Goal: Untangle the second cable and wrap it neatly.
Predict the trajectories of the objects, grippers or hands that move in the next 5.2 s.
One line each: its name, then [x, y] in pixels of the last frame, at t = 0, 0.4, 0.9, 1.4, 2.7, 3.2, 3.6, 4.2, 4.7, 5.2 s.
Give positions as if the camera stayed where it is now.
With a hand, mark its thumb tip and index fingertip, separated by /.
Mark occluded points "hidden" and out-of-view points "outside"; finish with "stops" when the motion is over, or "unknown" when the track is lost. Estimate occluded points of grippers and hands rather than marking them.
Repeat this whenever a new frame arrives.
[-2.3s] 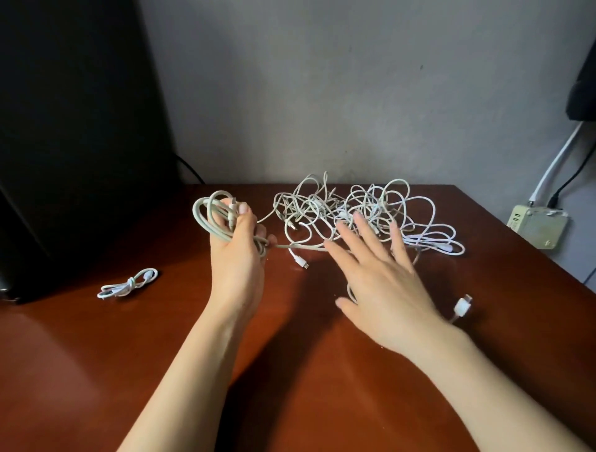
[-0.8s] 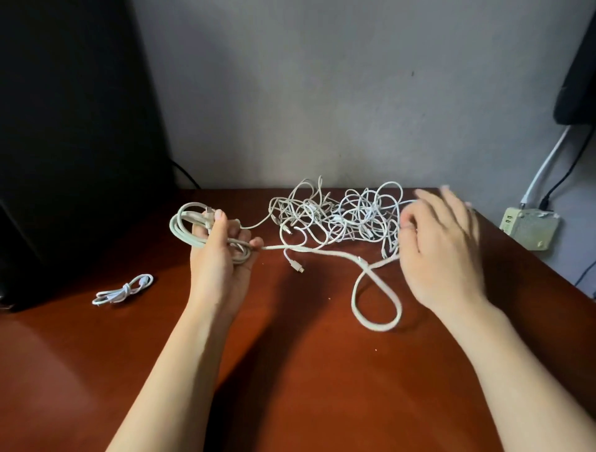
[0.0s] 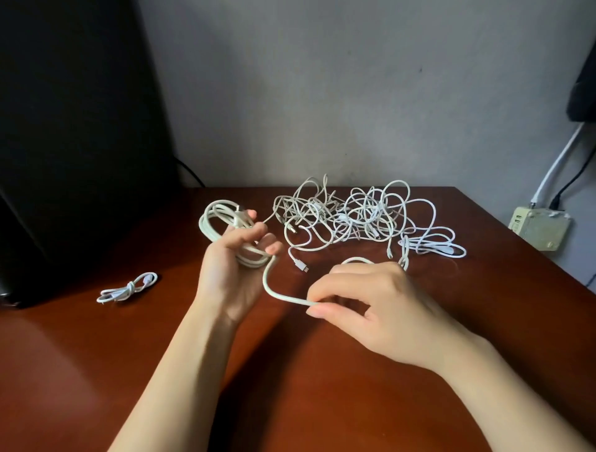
thick white USB cable: [239, 237] [318, 258] [331, 267] [341, 272] [251, 238] [190, 241] [205, 228] [203, 231] [224, 231] [211, 229]
left hand: [268, 233]/[259, 215] [327, 225]/[353, 254] [367, 329]/[371, 276] [350, 233]/[383, 279] [268, 207]/[280, 219] [190, 211]/[205, 221] [220, 207]/[227, 227] [220, 214]/[225, 232] [246, 216]/[246, 234] [228, 214]/[232, 225]
right hand: [308, 301]/[310, 305] [341, 245]/[336, 251] [346, 235]/[349, 243] [344, 220]/[357, 241] [308, 318]/[300, 281] [300, 289]/[314, 295] [310, 273]/[313, 285] [350, 255]/[365, 269] [326, 280]/[336, 302] [332, 294]/[348, 304]

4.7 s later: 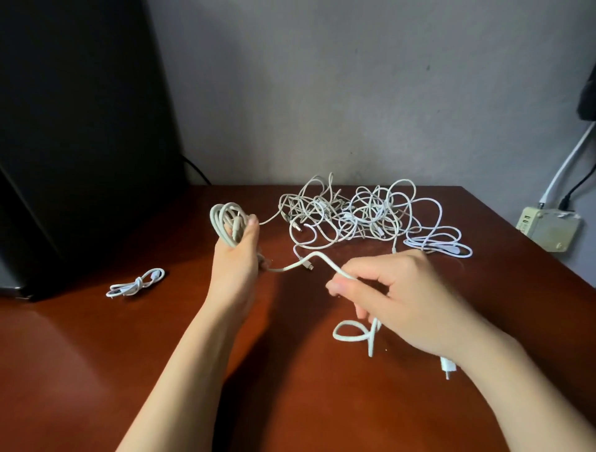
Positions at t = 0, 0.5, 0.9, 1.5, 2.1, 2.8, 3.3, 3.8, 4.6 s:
thick white USB cable: [231, 228] [218, 226] [308, 249] [321, 265] [266, 247] [231, 252] [252, 244] [258, 249] [232, 248]
left hand: [251, 214]/[252, 232] [234, 211]/[238, 222] [327, 238]/[328, 283] [332, 245]/[347, 285] [255, 221]/[301, 216] [214, 228]/[243, 239] [248, 213]/[272, 231] [272, 223]/[280, 236] [226, 219]/[239, 229]
right hand: [331, 277]/[341, 300] [337, 291]/[352, 302] [364, 268]/[358, 289] [379, 221]/[362, 249] [325, 281]/[360, 300] [395, 212]/[420, 255] [348, 262]/[329, 249] [331, 286]/[331, 290] [302, 311]/[311, 316]

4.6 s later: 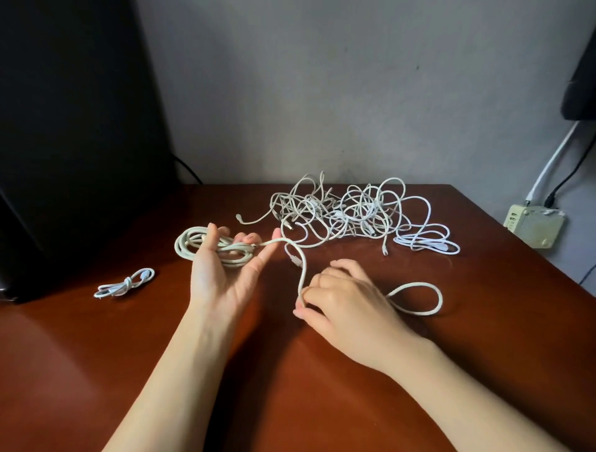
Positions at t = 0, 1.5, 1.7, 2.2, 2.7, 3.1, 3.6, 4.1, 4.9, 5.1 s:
thick white USB cable: [222, 247] [203, 241] [218, 237] [239, 238] [234, 239] [290, 244] [325, 264] [278, 250] [280, 246] [293, 250]
left hand: [216, 218]/[229, 228] [217, 217]/[226, 230] [237, 220]/[240, 233] [259, 222]/[259, 235] [253, 220]/[255, 239] [314, 221]/[317, 269] [347, 324]/[347, 294] [290, 227]/[306, 257] [280, 212]/[323, 231] [298, 220]/[338, 251]
right hand: [292, 308]/[302, 314] [290, 290]/[287, 311] [368, 205]/[344, 244] [366, 224]/[356, 240] [286, 318]/[307, 212] [306, 277]/[357, 169] [334, 241]/[363, 198] [345, 244]/[332, 238] [324, 270]/[315, 259] [318, 297]/[329, 305]

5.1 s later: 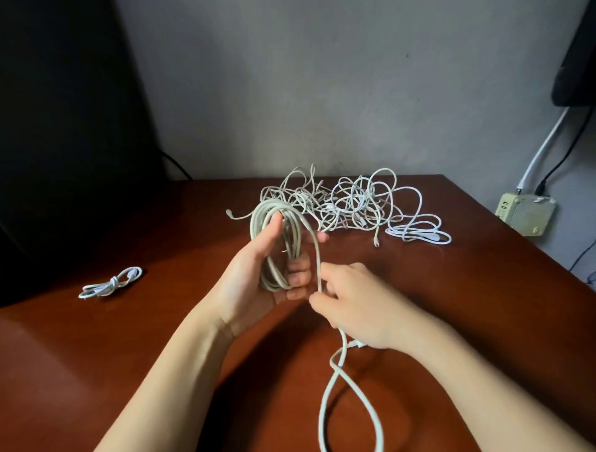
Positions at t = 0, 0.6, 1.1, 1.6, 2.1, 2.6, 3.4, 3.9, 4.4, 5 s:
thick white USB cable: [281, 244] [318, 284] [332, 276] [335, 269] [413, 209] [379, 232] [385, 213] [337, 279] [312, 282] [317, 285]
left hand: [285, 213]/[327, 243] [337, 274]/[344, 310] [341, 309]/[361, 310] [358, 299]/[360, 291] [325, 309]/[310, 309] [261, 226]/[243, 255] [327, 280]/[312, 300] [296, 246]/[288, 269] [285, 234]/[280, 259] [286, 215]/[285, 242]
right hand: [308, 290]/[320, 298] [296, 260]/[301, 244] [321, 234]/[325, 244] [318, 234]/[345, 258] [447, 183]/[427, 202] [402, 194]/[408, 237] [419, 186]/[399, 203] [336, 226]/[335, 254] [331, 234]/[319, 255] [316, 240]/[341, 275]

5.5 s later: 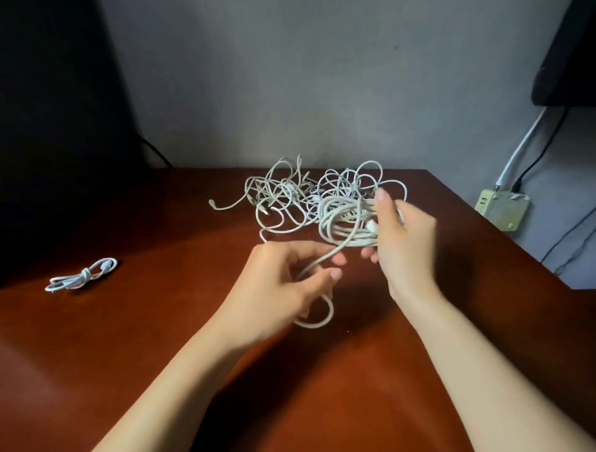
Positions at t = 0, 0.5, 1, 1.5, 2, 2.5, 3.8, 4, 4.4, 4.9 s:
thick white USB cable: [350, 222] [384, 204] [388, 195] [325, 301] [345, 238] [380, 207] [311, 290] [318, 272] [338, 249] [347, 230]
left hand: [339, 270]/[346, 267] [336, 280]/[340, 289] [310, 269]/[310, 288] [283, 256]/[281, 271] [332, 279]/[349, 288] [361, 274]/[374, 277] [294, 226]/[292, 262] [311, 232]/[319, 267] [347, 274]/[341, 296] [350, 263]/[358, 277]
right hand: [380, 187]/[368, 220] [398, 196]/[390, 200] [385, 202]/[388, 196] [307, 255]/[334, 279] [352, 198]/[358, 228] [419, 179]/[396, 215] [307, 243]/[340, 275] [315, 227]/[345, 262] [339, 209]/[360, 240] [371, 196]/[374, 238]

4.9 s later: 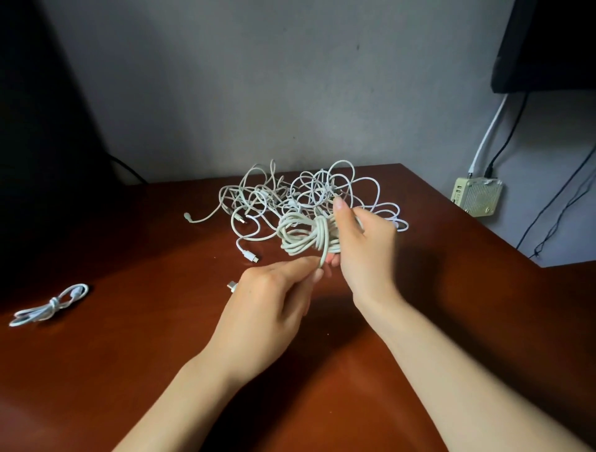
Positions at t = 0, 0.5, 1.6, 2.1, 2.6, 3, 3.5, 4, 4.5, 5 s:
thick white USB cable: [315, 234] [337, 219] [277, 291] [300, 261] [308, 226] [294, 229] [282, 241] [288, 236] [283, 234] [280, 240]
left hand: [319, 267]/[329, 280] [339, 294]/[346, 297] [260, 254]/[251, 274] [311, 273]/[292, 299] [321, 273]/[323, 293] [273, 255]/[285, 245] [250, 238]/[249, 222] [265, 248]/[272, 230] [271, 243]/[276, 226] [262, 243]/[239, 241]
right hand: [337, 197]/[344, 239] [356, 192]/[346, 209] [270, 245]/[291, 274] [300, 232]/[309, 254] [324, 206]/[311, 222] [299, 216]/[291, 220] [285, 226]/[261, 237] [299, 224]/[272, 231] [294, 223]/[284, 221] [288, 229]/[275, 224]

